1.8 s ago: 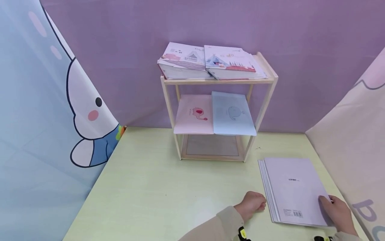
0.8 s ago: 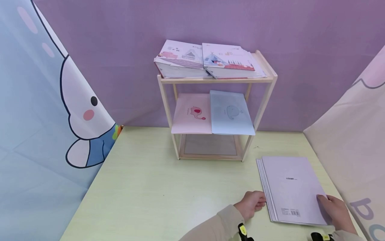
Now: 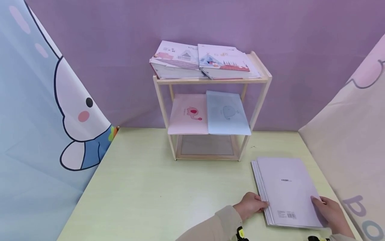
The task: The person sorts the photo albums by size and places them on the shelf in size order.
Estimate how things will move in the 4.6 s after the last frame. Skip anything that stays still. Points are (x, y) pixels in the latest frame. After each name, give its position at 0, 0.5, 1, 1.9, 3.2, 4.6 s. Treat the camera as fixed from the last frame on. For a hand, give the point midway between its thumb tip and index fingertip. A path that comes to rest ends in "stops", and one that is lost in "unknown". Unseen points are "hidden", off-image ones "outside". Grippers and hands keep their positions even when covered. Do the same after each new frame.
stack of pale lavender photo albums: (288, 191) (282, 192) (276, 196) (259, 195) (235, 193) (217, 179)
left hand: (266, 206) (263, 208) (254, 211) (234, 210) (209, 207) (192, 194)
right hand: (316, 198) (312, 201) (303, 207) (285, 208) (259, 206) (242, 191)

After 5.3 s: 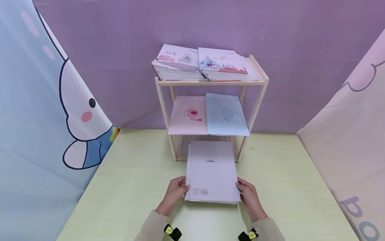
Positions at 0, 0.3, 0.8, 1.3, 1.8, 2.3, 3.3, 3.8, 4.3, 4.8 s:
stack of pale lavender photo albums: (212, 170) (211, 165) (210, 158) (210, 153) (209, 149) (209, 147) (207, 144) stops
left hand: (188, 183) (188, 178) (188, 170) (189, 164) (187, 160) (187, 157) (185, 152) (185, 150) (187, 151) (185, 154)
right hand: (236, 181) (235, 174) (233, 167) (232, 161) (231, 156) (229, 152) (226, 146) (225, 145) stops

